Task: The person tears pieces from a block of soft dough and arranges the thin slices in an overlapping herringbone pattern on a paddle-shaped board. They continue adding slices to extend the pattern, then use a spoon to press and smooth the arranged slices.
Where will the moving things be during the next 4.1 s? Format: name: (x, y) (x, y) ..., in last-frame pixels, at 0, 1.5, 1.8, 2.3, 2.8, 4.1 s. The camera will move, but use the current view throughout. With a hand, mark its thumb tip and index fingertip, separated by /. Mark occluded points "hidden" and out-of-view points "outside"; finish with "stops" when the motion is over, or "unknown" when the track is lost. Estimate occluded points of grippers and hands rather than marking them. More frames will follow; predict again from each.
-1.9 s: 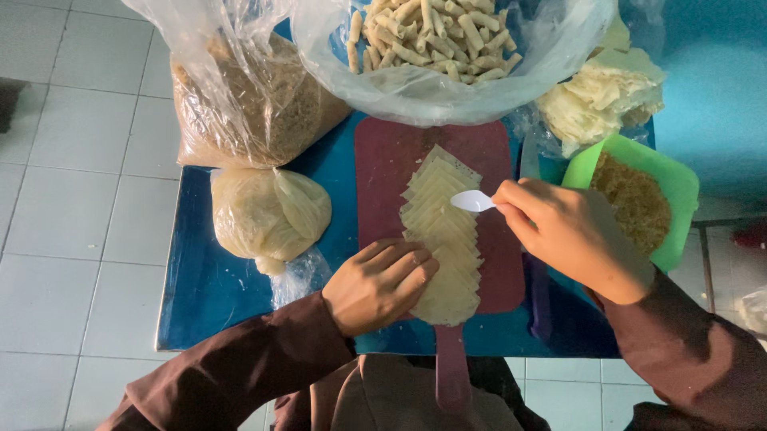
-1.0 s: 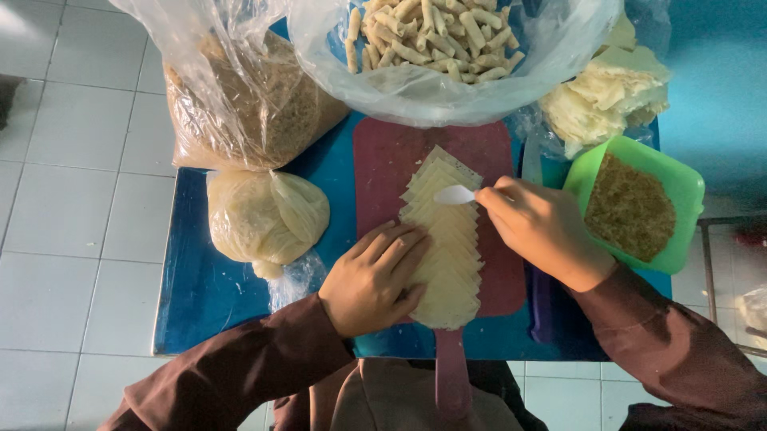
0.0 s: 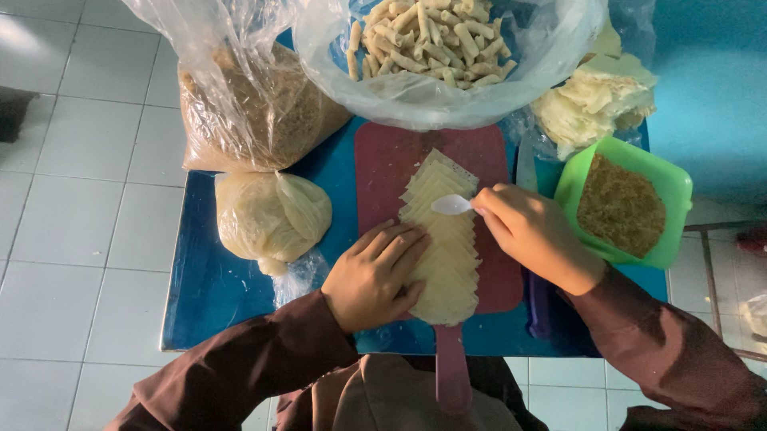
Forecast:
small white plastic spoon: (457, 205) (427, 202) (424, 206) (427, 222) (423, 237) (425, 242)
small plastic bag of pale yellow paste: (272, 218) (270, 199) (273, 202) (298, 210) stops
left hand: (419, 285)/(429, 236) (341, 202)/(336, 185) (350, 213)/(356, 194) (386, 233)/(381, 219) (386, 233)/(382, 219) (386, 236)/(387, 224)
right hand: (480, 208)/(481, 205) (450, 212)/(450, 201) (448, 217)/(447, 208) (451, 236)/(445, 228) (448, 250)/(439, 244) (451, 255)/(438, 251)

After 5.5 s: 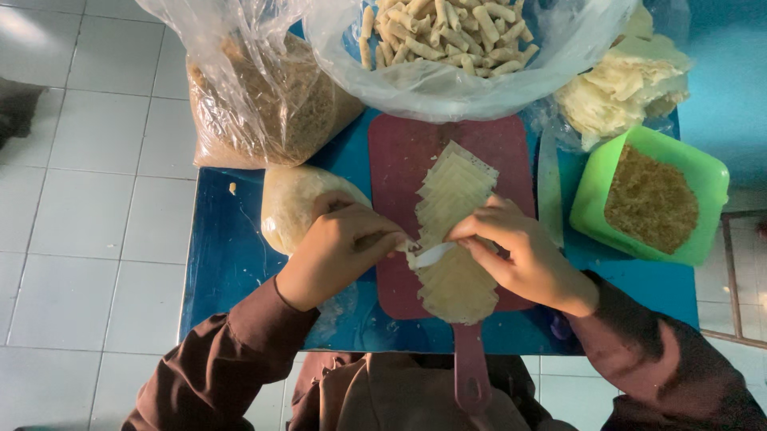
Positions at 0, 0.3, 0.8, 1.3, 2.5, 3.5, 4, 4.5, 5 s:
small white plastic spoon: (436, 253) (462, 232) (443, 225) (425, 249) (474, 209) (468, 191) (469, 166) (475, 195) (473, 192)
small plastic bag of pale yellow paste: (306, 208) (305, 208) (304, 207) (305, 208) (295, 222) stops
left hand: (399, 242)/(400, 239) (398, 239)/(402, 235) (393, 235)/(396, 231) (395, 237)/(397, 232) (411, 287)/(436, 250) (429, 280)/(436, 231) (429, 284)/(438, 229) (429, 277)/(437, 233) (434, 276)/(437, 234)
right hand: (466, 245)/(454, 241) (490, 227)/(479, 219) (475, 226)/(468, 217) (465, 240)/(447, 232) (509, 226)/(491, 205) (499, 209)/(483, 193) (498, 184)/(488, 172) (502, 199)/(500, 193) (496, 192)/(493, 188)

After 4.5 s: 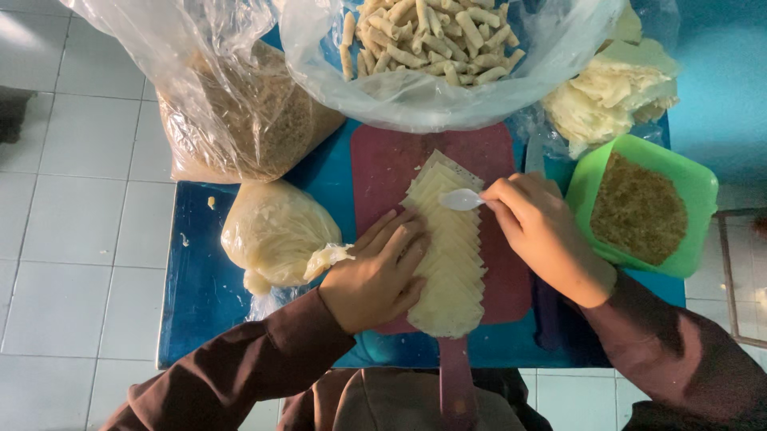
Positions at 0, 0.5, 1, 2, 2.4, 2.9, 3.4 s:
small white plastic spoon: (466, 200) (464, 196) (463, 171) (465, 164) (463, 175) (452, 166) (454, 157)
left hand: (421, 283)/(428, 238) (425, 282)/(427, 239) (422, 286)/(426, 245) (424, 270)/(426, 212) stops
right hand: (494, 203)/(491, 197) (487, 197)/(483, 193) (488, 177)/(483, 173) (489, 174)/(482, 168) (488, 182)/(482, 176) (479, 172)/(474, 172) (477, 161)/(476, 157)

